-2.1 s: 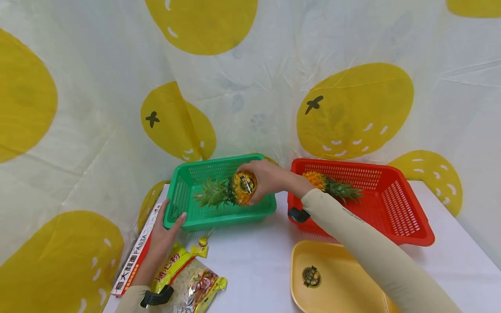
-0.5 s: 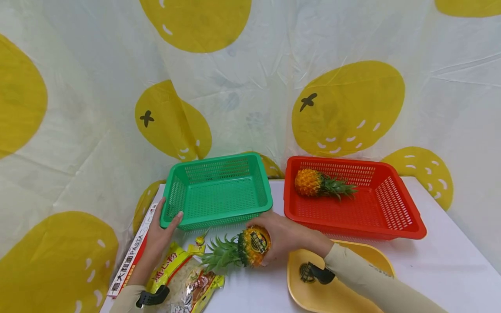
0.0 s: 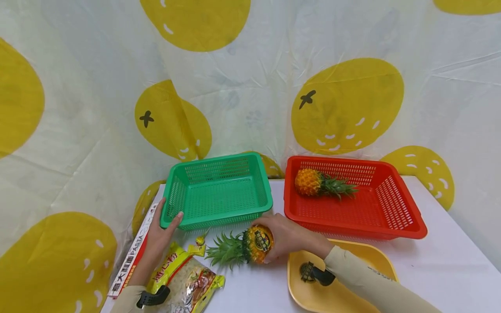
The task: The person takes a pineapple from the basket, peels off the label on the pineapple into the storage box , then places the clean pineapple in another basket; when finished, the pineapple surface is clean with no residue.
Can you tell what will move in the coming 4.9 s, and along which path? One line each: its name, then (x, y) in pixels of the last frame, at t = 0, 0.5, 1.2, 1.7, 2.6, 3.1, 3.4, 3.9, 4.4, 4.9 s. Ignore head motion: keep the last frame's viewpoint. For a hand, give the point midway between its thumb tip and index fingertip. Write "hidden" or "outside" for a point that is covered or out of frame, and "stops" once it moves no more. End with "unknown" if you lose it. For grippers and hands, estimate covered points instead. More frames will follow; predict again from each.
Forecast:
left hand: (175, 205) (171, 205) (201, 211) (241, 236) (252, 246) stops
right hand: (262, 246) (260, 244) (260, 245) (260, 245) (260, 245) (262, 243) (265, 233) (262, 237) (263, 238) (267, 240)

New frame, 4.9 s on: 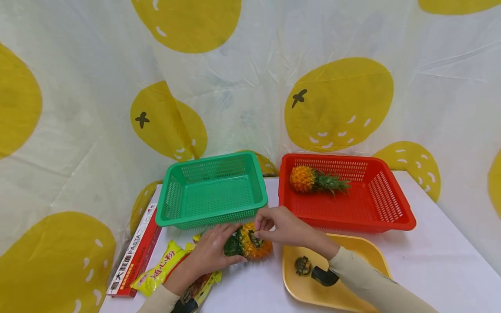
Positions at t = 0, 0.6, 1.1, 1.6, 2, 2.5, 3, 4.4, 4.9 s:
round black and gold label: (255, 238) (298, 250) (319, 271) (325, 275) (326, 273) stops
right hand: (262, 235) (301, 245) (321, 264) (330, 270) (331, 269) (330, 269) (314, 257) (256, 240) (252, 240)

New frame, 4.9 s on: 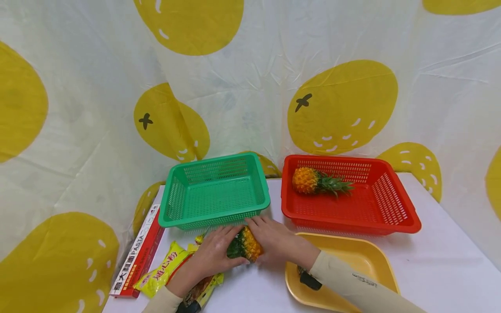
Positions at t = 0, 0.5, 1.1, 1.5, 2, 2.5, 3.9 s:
small pineapple with leafy crown: (244, 243) (243, 244) (242, 245) (243, 245) (243, 244) (243, 244) (270, 222)
left hand: (251, 243) (247, 244) (222, 220) (189, 202) (171, 198) (174, 204) (175, 204)
right hand: (254, 242) (254, 245) (255, 246) (255, 246) (254, 246) (254, 246) (282, 224)

